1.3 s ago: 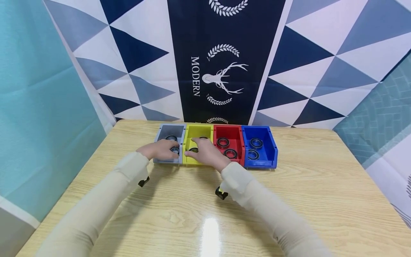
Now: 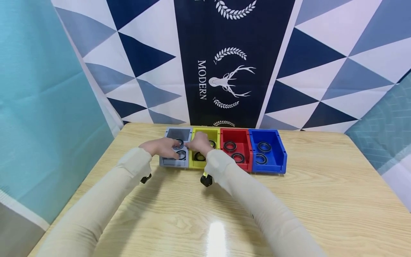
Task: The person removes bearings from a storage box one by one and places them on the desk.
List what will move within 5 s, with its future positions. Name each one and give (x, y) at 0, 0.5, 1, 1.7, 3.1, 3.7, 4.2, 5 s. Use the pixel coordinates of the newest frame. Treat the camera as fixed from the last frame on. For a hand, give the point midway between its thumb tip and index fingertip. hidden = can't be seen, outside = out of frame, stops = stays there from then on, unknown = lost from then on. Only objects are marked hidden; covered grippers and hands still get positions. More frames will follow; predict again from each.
black and silver ring bearing: (180, 155) (180, 155) (180, 155) (181, 155) (180, 150) (177, 151) (175, 153) (167, 170)
left hand: (188, 151) (188, 152) (190, 154) (189, 156) (191, 149) (189, 149) (187, 152) (178, 169)

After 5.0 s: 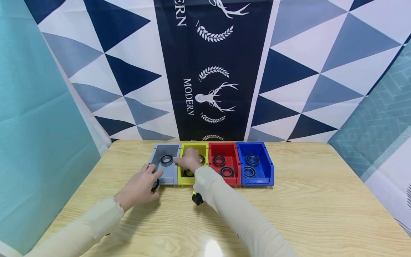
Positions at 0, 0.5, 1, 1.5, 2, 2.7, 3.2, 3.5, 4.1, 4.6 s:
black and silver ring bearing: (154, 185) (150, 191) (140, 193) (140, 193) (145, 193) (146, 196) stops
left hand: (167, 183) (161, 191) (150, 195) (151, 196) (155, 197) (156, 198) (157, 200) (158, 201) (162, 196) (168, 181)

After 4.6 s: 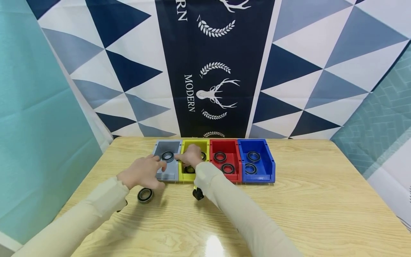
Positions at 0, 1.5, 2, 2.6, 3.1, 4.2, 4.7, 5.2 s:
black and silver ring bearing: (168, 156) (168, 158) (169, 158) (171, 157) (170, 156) (166, 161) (165, 170) (165, 184)
left hand: (169, 178) (180, 155) (179, 159) (179, 160) (181, 160) (179, 163) (177, 172) (178, 187)

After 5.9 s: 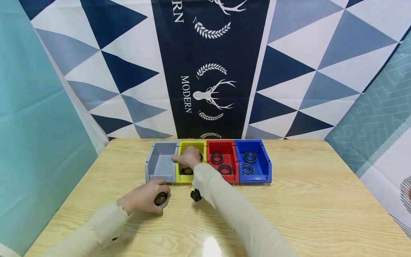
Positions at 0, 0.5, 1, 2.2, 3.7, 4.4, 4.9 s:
black and silver ring bearing: (187, 171) (187, 171) (187, 171) (187, 171) (193, 170) (193, 168) (195, 162)
left hand: (172, 204) (174, 203) (174, 201) (198, 163) (204, 168) (202, 167) (204, 163)
right hand: (183, 160) (183, 160) (184, 160) (211, 157) stops

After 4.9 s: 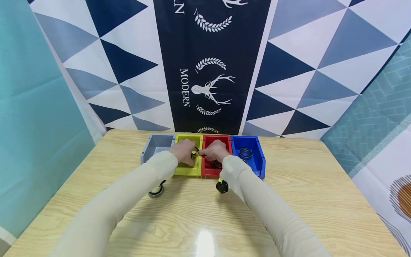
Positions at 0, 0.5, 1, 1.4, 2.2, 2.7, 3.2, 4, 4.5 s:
black and silver ring bearing: (191, 156) (188, 156) (185, 163) (185, 176) (178, 190) (176, 191) stops
left hand: (200, 157) (200, 156) (197, 163) (196, 177) (190, 193) (188, 196) (188, 183) (200, 151) (204, 152)

